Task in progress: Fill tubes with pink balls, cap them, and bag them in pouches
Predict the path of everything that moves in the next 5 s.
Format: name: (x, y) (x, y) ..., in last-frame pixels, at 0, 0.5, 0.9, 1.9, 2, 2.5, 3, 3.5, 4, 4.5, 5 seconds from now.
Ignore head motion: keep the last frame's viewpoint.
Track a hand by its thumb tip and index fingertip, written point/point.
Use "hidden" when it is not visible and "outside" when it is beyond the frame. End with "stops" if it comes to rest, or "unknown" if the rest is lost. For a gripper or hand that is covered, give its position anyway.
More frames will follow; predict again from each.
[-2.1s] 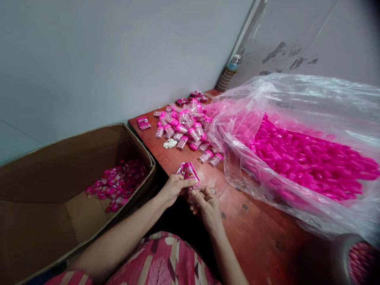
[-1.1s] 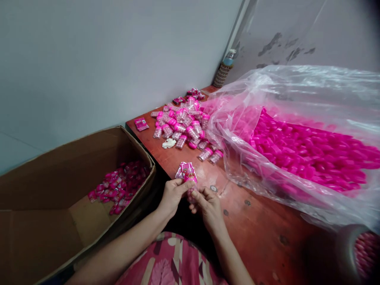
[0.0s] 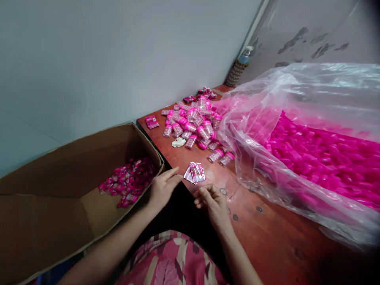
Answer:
pink printed pouch: hidden (203, 172) (200, 176) (196, 167) (197, 168) (202, 165) (204, 169) (200, 169) (199, 175) (199, 180) hidden
pink-capped tube of balls: (227, 158) (227, 158) (227, 158) (208, 183) (209, 183) (207, 181) (208, 183) (205, 184) (202, 187) (202, 190) hidden
left hand: (179, 174)/(180, 166) (200, 177)/(204, 170) (203, 176)/(204, 180) (194, 163)/(194, 165) (197, 164)/(196, 166) (205, 171)/(204, 176) (209, 179)/(208, 183) (207, 177)/(205, 180) (203, 180)/(204, 185) (206, 188)/(205, 197) (183, 173)/(182, 163)
right hand: (201, 188)/(201, 192) (211, 179)/(212, 174) (210, 171)/(210, 170) (206, 189)/(207, 190) (207, 188)/(208, 189) (205, 186)/(206, 188) (205, 188)/(207, 190) (207, 190)/(206, 187) (204, 193)/(206, 192) (204, 193)/(210, 194) (204, 183)/(205, 187)

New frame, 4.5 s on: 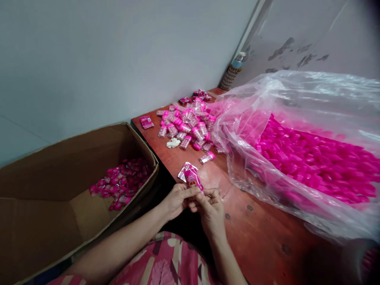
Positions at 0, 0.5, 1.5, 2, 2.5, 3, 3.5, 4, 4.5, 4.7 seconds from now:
pink printed pouch: hidden hidden (195, 178) (184, 174) (187, 168) (192, 169) (196, 172) stops
pink-capped tube of balls: (207, 158) (207, 158) (207, 158) (210, 158) (200, 188) (198, 186) (196, 187) (196, 192) (194, 195) (193, 193)
left hand: (200, 188)/(198, 197) (177, 173)/(176, 163) (196, 183)/(195, 190) (184, 174)/(185, 178) (186, 168)/(186, 170) (194, 171)/(194, 176) (199, 179)/(198, 186) (200, 182)/(200, 189) (199, 183)/(199, 190) (197, 180)/(196, 188)
right hand: (198, 193)/(203, 194) (198, 183)/(199, 187) (198, 175)/(199, 171) (206, 157)/(216, 157) (197, 193)/(199, 193) (196, 190)/(194, 194) (194, 190)/(195, 193) (196, 190)/(195, 194) (194, 191)/(193, 196) (195, 192)/(193, 191)

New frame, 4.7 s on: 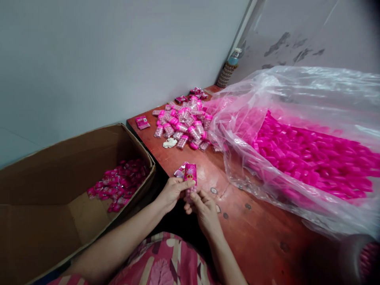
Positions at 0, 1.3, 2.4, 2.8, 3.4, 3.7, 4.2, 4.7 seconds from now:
pink printed pouch: hidden (185, 173) (177, 173) (177, 167) (181, 166) (182, 166) (186, 166) (188, 168)
pink-capped tube of balls: hidden hidden hidden (215, 163) (193, 181) stops
left hand: (194, 181)/(192, 190) (185, 173)/(187, 167) (178, 171)/(178, 175) (178, 166)/(178, 168) (183, 165)/(185, 168) (181, 164)/(183, 165) (187, 166)/(189, 173) (194, 175)/(191, 181)
right hand: (192, 193)/(190, 192) (195, 184)/(196, 184) (216, 145)/(227, 147) (213, 166)/(213, 166) (191, 188)/(191, 189) (192, 186)/(192, 187) (191, 187)/(189, 188) (191, 189)/(190, 193)

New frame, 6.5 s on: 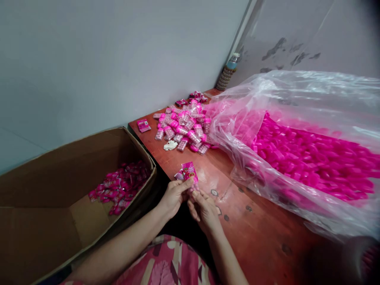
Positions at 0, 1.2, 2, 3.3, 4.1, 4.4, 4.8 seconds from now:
pink printed pouch: (189, 173) (185, 176) (187, 179) (178, 221) (155, 227) (149, 225) (161, 208)
pink-capped tube of balls: (193, 187) (190, 191) (190, 195) (183, 239) (161, 240) (156, 238) (166, 222)
left hand: (193, 180)/(193, 189) (188, 181)/(192, 190) (191, 189)/(194, 196) (178, 246)/(185, 239) (155, 242)/(158, 240) (147, 238)/(154, 235) (159, 238)/(161, 236)
right hand: (193, 191)/(190, 198) (188, 195)/(186, 202) (186, 200)/(185, 208) (184, 241)/(186, 229) (163, 248)/(167, 240) (158, 246)/(162, 237) (168, 228)/(172, 215)

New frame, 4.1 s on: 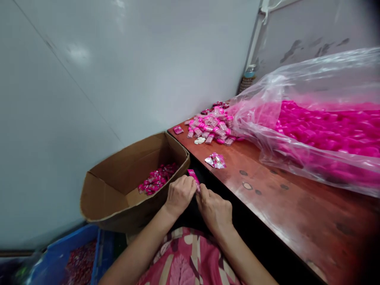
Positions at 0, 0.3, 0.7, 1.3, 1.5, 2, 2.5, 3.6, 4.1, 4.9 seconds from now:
pink printed pouch: (193, 177) (189, 175) (196, 169) (194, 158) (192, 157) (186, 154) hidden hidden hidden hidden
pink-capped tube of balls: (197, 186) (194, 184) (200, 179) (197, 168) (197, 167) (190, 158) hidden hidden hidden hidden
pink printed pouch: hidden hidden hidden hidden hidden hidden (217, 157) (210, 156) (204, 155) (213, 151)
pink-capped tube of balls: (229, 137) (229, 137) (229, 137) (229, 137) (229, 137) (229, 137) (229, 137) (229, 137) (238, 146) (238, 164)
left hand: (193, 183)/(195, 186) (188, 180)/(192, 182) (196, 179)/(197, 182) (191, 158)/(196, 164) (195, 156)/(199, 161) (186, 155)/(190, 158) (219, 161)/(219, 154) (212, 154)/(213, 160) (206, 153)/(206, 156) (212, 147)/(214, 150)
right hand: (199, 191)/(202, 191) (195, 189)/(198, 188) (202, 181)/(204, 176) (200, 172)/(199, 171) (199, 171)/(200, 171) (200, 163)/(204, 164) (229, 158)/(230, 165) (225, 138)/(232, 139) (240, 148)/(239, 149) (242, 166)/(242, 163)

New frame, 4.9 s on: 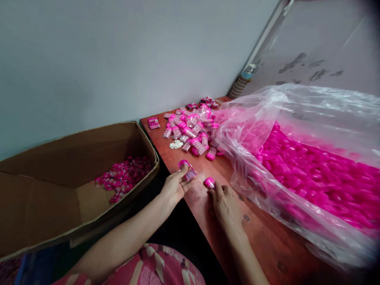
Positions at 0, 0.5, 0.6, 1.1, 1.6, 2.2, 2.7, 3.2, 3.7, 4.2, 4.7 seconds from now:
pink printed pouch: (186, 170) (189, 173) (190, 173) (192, 171) (194, 172) (194, 172) (191, 176) (176, 172) (176, 178) (167, 182) hidden
pink-capped tube of balls: (210, 185) (203, 188) (203, 188) (198, 185) (196, 186) (196, 187) (192, 190) (179, 191) (177, 193) (166, 191) hidden
left hand: (187, 166)/(187, 169) (189, 169)/(190, 170) (190, 169)/(190, 171) (196, 171)/(196, 174) (200, 178)/(197, 181) (199, 182)/(199, 187) (195, 188)/(195, 190) (182, 180)/(183, 185) (174, 180)/(179, 187) (165, 189)/(168, 198) (184, 177)/(185, 168)
right hand: (213, 191)/(214, 185) (200, 193)/(198, 198) (199, 192)/(198, 198) (195, 191)/(194, 196) (194, 189)/(191, 196) (193, 190)/(192, 197) (188, 194)/(188, 198) (183, 197)/(180, 196) (180, 200)/(182, 199) (171, 194)/(175, 197) (188, 196)/(188, 201)

